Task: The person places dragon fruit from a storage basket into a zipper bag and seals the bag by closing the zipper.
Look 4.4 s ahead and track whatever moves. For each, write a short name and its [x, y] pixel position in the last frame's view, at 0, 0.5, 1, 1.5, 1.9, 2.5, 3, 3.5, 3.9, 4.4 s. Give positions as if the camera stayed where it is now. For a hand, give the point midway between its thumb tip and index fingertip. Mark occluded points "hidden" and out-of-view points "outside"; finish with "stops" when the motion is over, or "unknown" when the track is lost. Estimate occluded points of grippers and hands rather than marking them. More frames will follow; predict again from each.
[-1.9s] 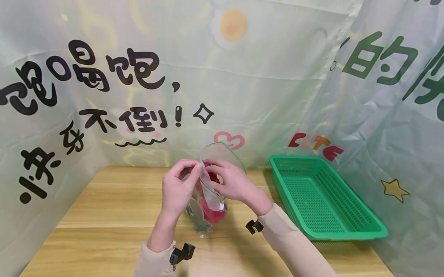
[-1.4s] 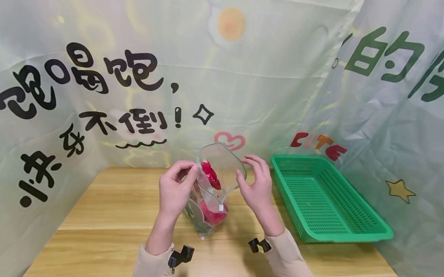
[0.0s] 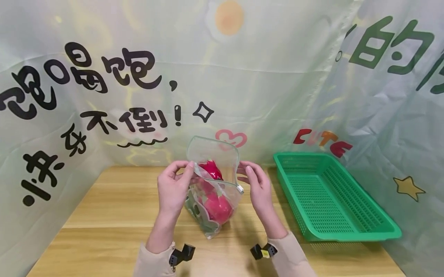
left hand: [197, 166] [198, 167] [205, 169] [210, 171] [199, 168] [239, 164] [242, 166] [241, 169] stops
right hand: [246, 165] [237, 186] [242, 173] [244, 167] [244, 165] [239, 168] [242, 170] [240, 172] [245, 171] [245, 171]

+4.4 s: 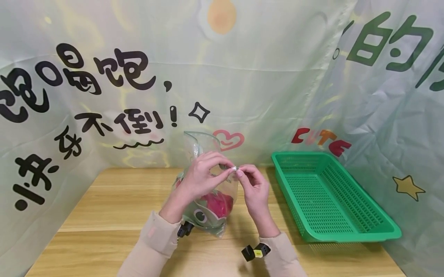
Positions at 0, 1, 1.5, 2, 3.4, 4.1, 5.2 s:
left hand: [237, 170] [231, 167] [234, 170] [230, 168] [220, 163] [211, 162] [198, 163]
right hand: [241, 171] [245, 169] [243, 170] [247, 169] [254, 167] [256, 166] [259, 165]

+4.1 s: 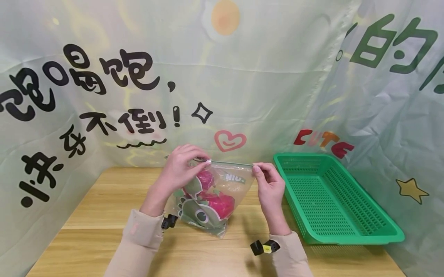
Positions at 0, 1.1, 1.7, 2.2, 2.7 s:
left hand: [213, 162] [201, 162] [196, 163] [191, 163] [184, 162]

